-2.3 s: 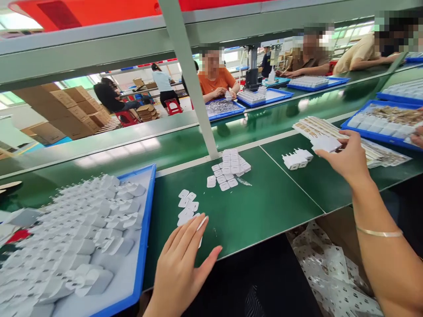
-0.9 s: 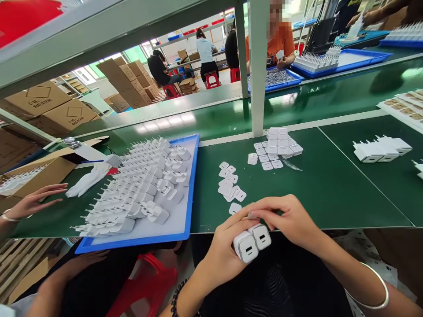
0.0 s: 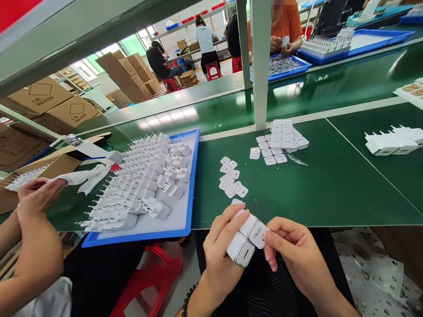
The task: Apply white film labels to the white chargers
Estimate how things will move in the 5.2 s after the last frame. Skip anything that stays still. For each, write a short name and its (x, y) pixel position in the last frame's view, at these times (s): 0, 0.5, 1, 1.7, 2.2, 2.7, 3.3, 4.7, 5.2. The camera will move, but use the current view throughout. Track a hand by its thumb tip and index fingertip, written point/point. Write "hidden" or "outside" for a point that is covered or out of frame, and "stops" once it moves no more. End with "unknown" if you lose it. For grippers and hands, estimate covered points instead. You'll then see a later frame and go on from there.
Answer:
pair of white chargers: (246, 240) (247, 243) (248, 243) (249, 241) (239, 246) (233, 240) (241, 224) (249, 234) (251, 237)
white film label: (258, 234) (260, 237) (259, 234) (258, 230) (248, 239) (241, 233) (248, 216) (255, 223) (259, 226)
white film label: hidden hidden hidden hidden hidden (241, 189) (255, 242) (252, 248) (255, 250)
left hand: (246, 233)/(248, 214) (246, 234)/(251, 218) (248, 236)/(252, 218) (259, 242)/(255, 219) (258, 251)/(251, 225) (247, 241)/(240, 220) (250, 224)/(245, 205) (259, 234)/(254, 213) (262, 236)/(260, 216)
right hand: (261, 230)/(267, 248) (261, 230)/(272, 249) (259, 226)/(275, 248) (258, 225)/(281, 246) (246, 217)/(261, 240) (243, 193)/(246, 193) (253, 246)/(262, 254) (250, 250)/(266, 261) (252, 255)/(269, 266)

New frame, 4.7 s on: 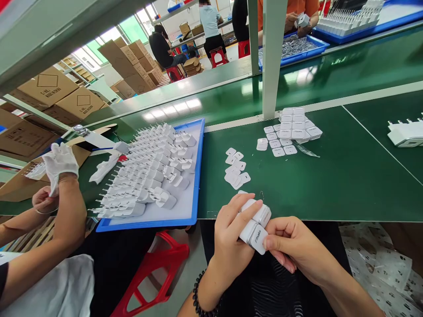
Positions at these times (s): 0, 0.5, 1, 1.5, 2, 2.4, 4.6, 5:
pair of white chargers: (255, 225) (258, 228) (258, 226) (256, 223) (260, 225) (264, 227) hidden hidden
pair of white chargers: hidden hidden hidden hidden hidden hidden (420, 122) outside
white film label: (262, 215) (267, 218) (267, 217) (264, 214) (270, 221) (273, 223) hidden hidden
white film label: (259, 239) (262, 241) (261, 239) (257, 231) (251, 230) (253, 231) hidden hidden
left hand: (266, 226)/(262, 204) (269, 228)/(268, 208) (266, 226)/(267, 207) (257, 221)/(264, 205) (277, 235)/(272, 209) (287, 240)/(275, 213) (208, 139)/(221, 135) (216, 202)/(232, 192)
right hand: (256, 242)/(272, 252) (259, 246)/(276, 257) (257, 241)/(274, 255) (255, 229)/(271, 250) (260, 229)/(278, 215) (259, 225)/(263, 204) outside outside

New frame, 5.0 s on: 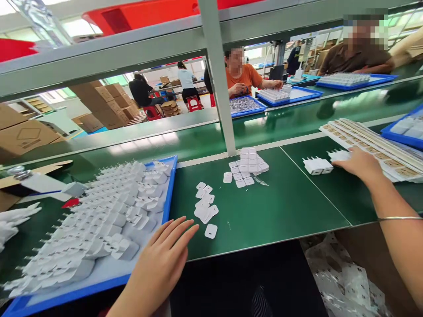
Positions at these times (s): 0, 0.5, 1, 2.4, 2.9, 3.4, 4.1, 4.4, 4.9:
pair of white chargers: (340, 157) (236, 241) (211, 261) (201, 270) (203, 271) (205, 273) (209, 270) (208, 269) (204, 273)
left hand: (184, 242)/(200, 229) (233, 260)/(237, 232) (213, 260)/(213, 239) (212, 268)/(208, 243) (215, 271)/(209, 246) (217, 272)/(213, 248) (225, 276)/(216, 248) (224, 274)/(216, 247) (220, 278)/(216, 255)
right hand: (333, 153)/(351, 150) (236, 253)/(220, 211) (212, 232)/(203, 217) (206, 261)/(221, 267) (209, 268)/(225, 271) (211, 266)/(228, 272) (213, 262)/(232, 266) (212, 261)/(232, 264) (201, 261)/(222, 260)

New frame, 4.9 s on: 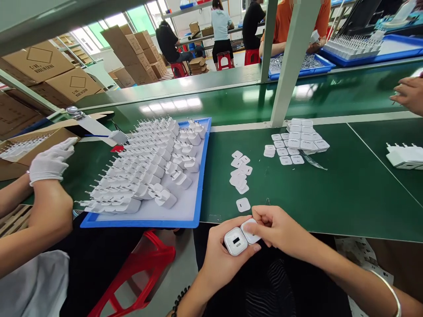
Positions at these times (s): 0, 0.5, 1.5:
pair of white chargers: (243, 237) (235, 227) (245, 220)
white film label: (251, 230) (243, 221) (255, 215)
left hand: (261, 246)/(256, 223) (250, 231)/(243, 212) (263, 226)/(254, 204)
right hand: (242, 226)/(264, 230) (232, 182)/(234, 181) (281, 184)/(277, 182)

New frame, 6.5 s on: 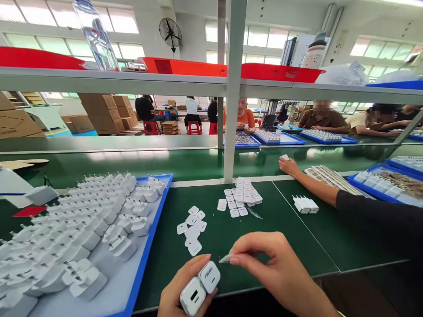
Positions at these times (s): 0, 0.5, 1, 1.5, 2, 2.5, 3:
pair of white chargers: (200, 287) (200, 291) (205, 292) (207, 293) (209, 291) (208, 284) (204, 285)
white film label: (226, 259) (214, 286) (206, 310) (207, 307) (206, 300) (202, 293) (196, 298)
left hand: (216, 281)/(210, 260) (207, 290)/(207, 264) (213, 288)/(212, 264) (212, 288)/(214, 267) (210, 287)/(216, 265) (212, 284)/(216, 260) (215, 286)/(210, 261)
right hand: (233, 256)/(233, 272) (216, 286)/(219, 300) (207, 305)/outside (208, 298)/outside (206, 294)/outside (205, 290)/(229, 312) (205, 278)/(215, 266)

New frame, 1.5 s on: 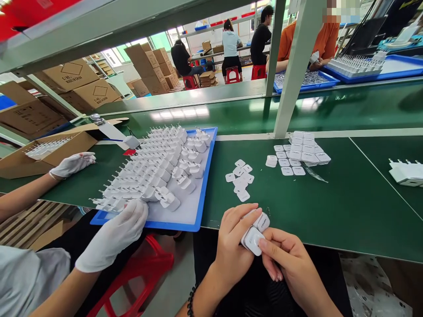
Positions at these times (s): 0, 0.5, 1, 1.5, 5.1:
pair of white chargers: (407, 173) (407, 173) (407, 173) (407, 173) (394, 164)
white film label: (255, 241) (254, 235) (249, 229) (244, 231) hidden
right hand: (257, 236)/(263, 259) (254, 232)/(266, 255) (252, 228)/(276, 249) (253, 220)/(260, 212) (384, 169)/(417, 168)

